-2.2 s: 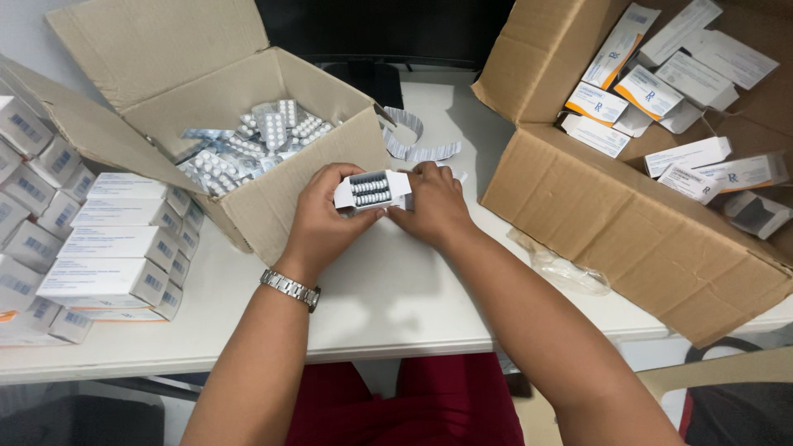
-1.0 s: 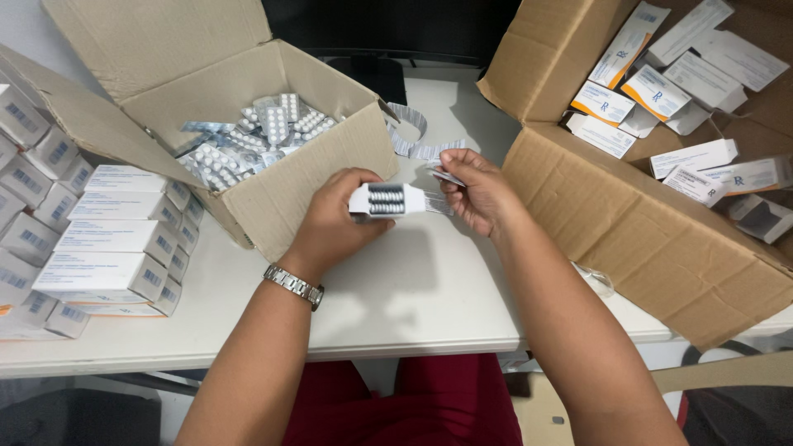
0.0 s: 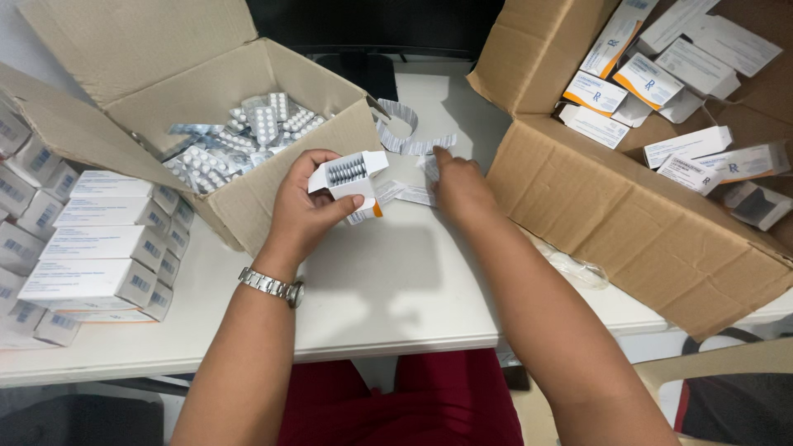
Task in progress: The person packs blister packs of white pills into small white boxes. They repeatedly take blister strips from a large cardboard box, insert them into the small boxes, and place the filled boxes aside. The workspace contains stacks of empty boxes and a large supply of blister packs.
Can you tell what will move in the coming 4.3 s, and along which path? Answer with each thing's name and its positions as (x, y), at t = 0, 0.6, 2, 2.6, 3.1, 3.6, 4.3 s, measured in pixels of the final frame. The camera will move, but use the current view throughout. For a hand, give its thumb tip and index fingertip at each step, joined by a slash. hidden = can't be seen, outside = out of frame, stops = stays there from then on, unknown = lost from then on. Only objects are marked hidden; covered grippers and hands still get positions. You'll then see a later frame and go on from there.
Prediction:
small white medicine box filled with blister strips: (351, 183) (391, 206) (387, 206) (393, 208) (394, 203) (383, 213) (396, 199)
folded paper leaflet: (430, 167) (413, 154) (388, 190) hidden hidden hidden hidden
left hand: (362, 199)/(343, 163) (398, 236)/(389, 194) (405, 236)/(392, 188) (391, 229)/(352, 182) (379, 210)/(358, 191) (391, 258)/(378, 199) (393, 223)/(374, 178)
right hand: (438, 189)/(438, 149) (444, 162)/(429, 152) (396, 193)/(398, 182) (406, 233)/(398, 185) (424, 203)/(418, 182) (407, 210)/(398, 195) (408, 181)/(396, 177)

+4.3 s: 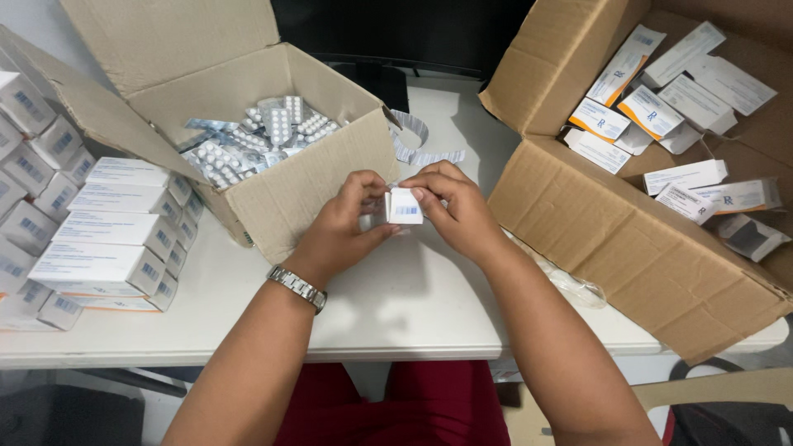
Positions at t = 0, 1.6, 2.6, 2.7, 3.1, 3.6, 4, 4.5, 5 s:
small white medicine box filled with blister strips: (404, 207) (331, 167) (126, 172) (121, 169) (106, 175) stops
empty white and orange medicine box: (731, 84) (731, 84) (731, 84) (731, 84) (731, 84) (731, 84) (731, 84) (732, 93) (571, 115)
left hand: (399, 230)/(383, 185) (328, 186)/(314, 153) (99, 184)/(135, 157) (90, 180)/(116, 165) (368, 239)/(388, 219) (372, 205)/(382, 191) (388, 219)/(406, 201) (408, 233)/(414, 219) (441, 240)/(415, 161)
right hand: (416, 191)/(405, 186) (466, 154)/(438, 164) unknown

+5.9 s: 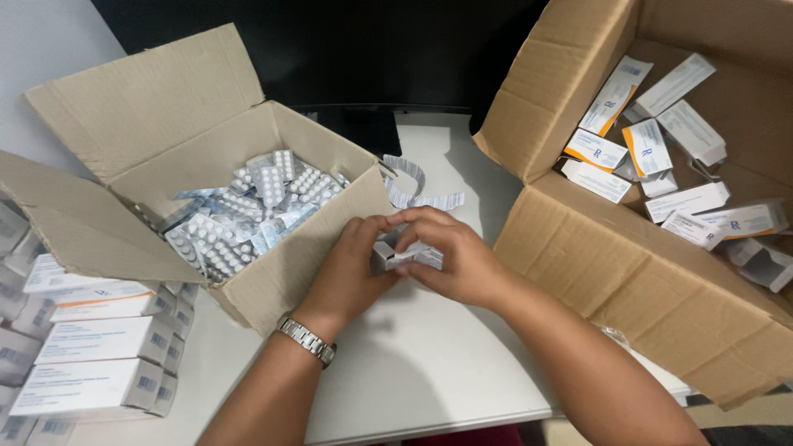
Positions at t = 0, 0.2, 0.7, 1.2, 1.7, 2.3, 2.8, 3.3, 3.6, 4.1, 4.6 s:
empty white and orange medicine box: (404, 254) (406, 254) (392, 243) (398, 242) (392, 245) (395, 235) hidden hidden hidden (446, 271) (446, 271)
bunch of pill blister strips: hidden hidden hidden hidden hidden hidden hidden (225, 230) (223, 225) (327, 117) (385, 270)
left hand: (404, 272)/(393, 231) (397, 277)/(397, 243) (393, 267)/(372, 246) (387, 262)/(367, 262) (370, 262)/(365, 251) (432, 284)/(432, 272) (429, 311)/(417, 314) (417, 293)/(396, 300) (398, 278)/(378, 278) (313, 226)/(263, 215) (367, 249)/(356, 227)
right hand: (403, 271)/(406, 250) (404, 268)/(414, 254) (399, 259)/(398, 216) (399, 257)/(394, 216) (390, 268)/(390, 224) (397, 234)/(379, 177) (222, 234)/(226, 190) (240, 260)/(235, 214) (229, 247)/(222, 224) (322, 120)/(322, 109) (383, 272)/(379, 257)

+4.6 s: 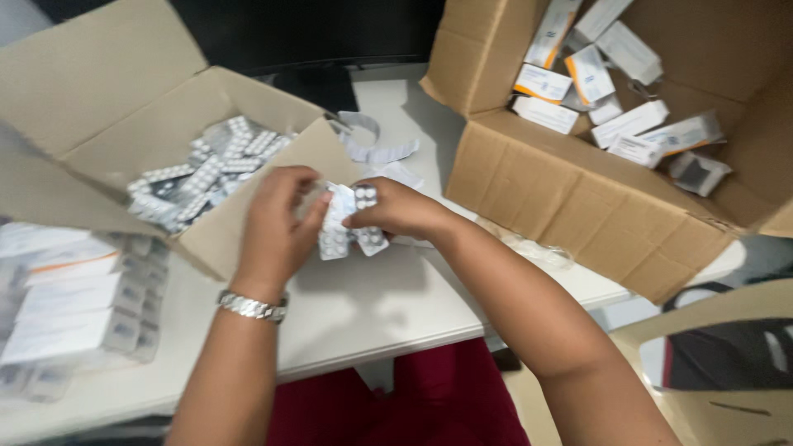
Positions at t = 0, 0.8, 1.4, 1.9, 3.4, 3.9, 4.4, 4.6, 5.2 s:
bunch of pill blister strips: (348, 221) (338, 217) (293, 217) (315, 220) (332, 227) (313, 209) (295, 193) (287, 195) (287, 196)
silver blister strip of white pills: hidden hidden hidden hidden hidden hidden hidden (334, 254) (338, 203)
left hand: (326, 200)/(312, 181) (339, 230)/(327, 203) (288, 193)/(299, 191) (307, 198)/(311, 190) (323, 213)/(344, 216) (309, 195)/(328, 192) (283, 181)/(305, 161) (277, 178)/(300, 164) (266, 176)/(303, 169)
right hand: (347, 223)/(344, 210) (358, 239)/(344, 187) (362, 244)/(343, 188) (352, 204)/(343, 192) (342, 215)/(335, 204) (348, 204)/(332, 187) (348, 257)/(333, 214) (345, 283)/(331, 228) (349, 199)/(343, 176)

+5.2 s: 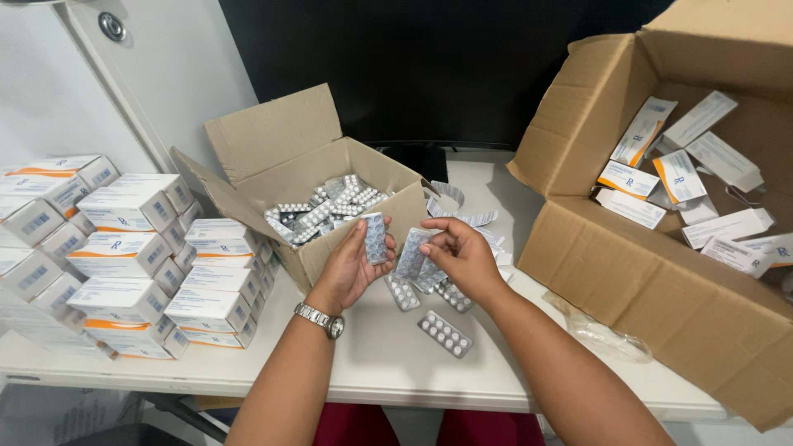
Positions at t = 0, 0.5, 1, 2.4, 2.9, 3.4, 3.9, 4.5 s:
bunch of pill blister strips: (374, 238) (380, 235) (387, 237) (370, 236) (400, 241) (399, 244) (380, 237) (384, 250)
silver blister strip of white pills: (414, 253) (417, 233) (403, 230) hidden hidden hidden hidden hidden
silver blister strip of white pills: (401, 291) (401, 291) (401, 291) (418, 248) (399, 239) hidden hidden hidden
silver blister strip of white pills: (445, 333) (445, 333) (445, 333) (445, 333) (445, 333) (445, 333) (443, 331) (426, 260)
left hand: (362, 218)/(391, 218) (398, 249)/(395, 222) (404, 244)/(401, 217) (370, 224)/(376, 204) (410, 254)/(406, 213) (406, 253)/(406, 217) (390, 246)/(383, 208) (383, 241)/(394, 222)
right hand: (424, 250)/(423, 230) (434, 237)/(442, 236) (418, 254)/(414, 263) (439, 243)/(431, 234) (417, 258)/(421, 253) (412, 261)/(420, 260) (440, 344)/(425, 299) (430, 262)/(424, 249)

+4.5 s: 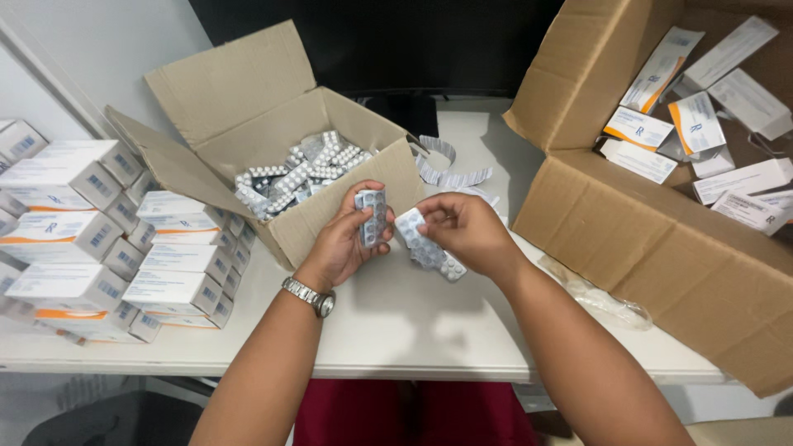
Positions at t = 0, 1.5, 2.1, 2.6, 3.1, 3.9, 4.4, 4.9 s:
bunch of pill blister strips: (370, 217) (369, 212) (367, 207) (371, 211) (371, 207) (390, 214) (406, 217) (387, 207)
silver blister strip of white pills: hidden (423, 238) (420, 186) (388, 206) hidden hidden hidden hidden
silver blister strip of white pills: hidden hidden hidden hidden (403, 178) (407, 209) hidden hidden
left hand: (369, 208)/(380, 186) (368, 196)/(377, 173) (366, 191)/(371, 166) (367, 193)/(379, 164) (362, 188)/(374, 166) (402, 226)/(384, 172) (410, 231)/(399, 182) (404, 221)/(397, 176)
right hand: (420, 229)/(413, 215) (424, 262)/(414, 226) (426, 210)/(431, 209) (393, 241)/(399, 239) (433, 195)/(427, 184) (418, 215)/(411, 200) (406, 233)/(414, 193) (426, 218)/(414, 202)

